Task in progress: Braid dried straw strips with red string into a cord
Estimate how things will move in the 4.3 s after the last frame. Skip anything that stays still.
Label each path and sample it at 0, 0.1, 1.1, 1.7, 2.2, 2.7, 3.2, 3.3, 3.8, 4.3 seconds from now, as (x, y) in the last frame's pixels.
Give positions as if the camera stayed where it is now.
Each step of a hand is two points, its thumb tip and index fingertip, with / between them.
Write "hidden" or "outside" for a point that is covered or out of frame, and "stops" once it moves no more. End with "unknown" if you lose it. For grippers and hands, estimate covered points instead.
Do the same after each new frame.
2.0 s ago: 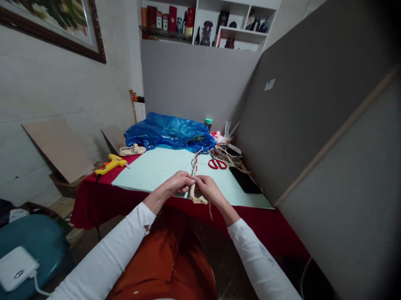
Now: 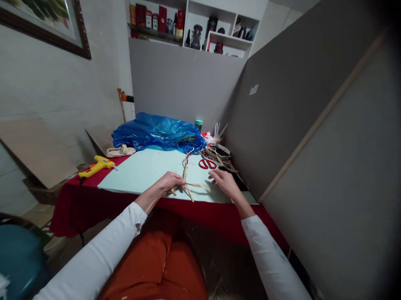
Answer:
dried straw strip: hidden (218, 160) (201, 180) (198, 166) (195, 179) (192, 188) stops
right hand: (211, 173)/(209, 177) (224, 166)/(223, 167) (207, 182)/(205, 185) (197, 168)/(194, 169) (195, 179)/(192, 189) (190, 188)/(190, 196) (191, 189)/(190, 197) (190, 189)/(190, 198) (189, 184)/(189, 193) (189, 186)/(187, 192)

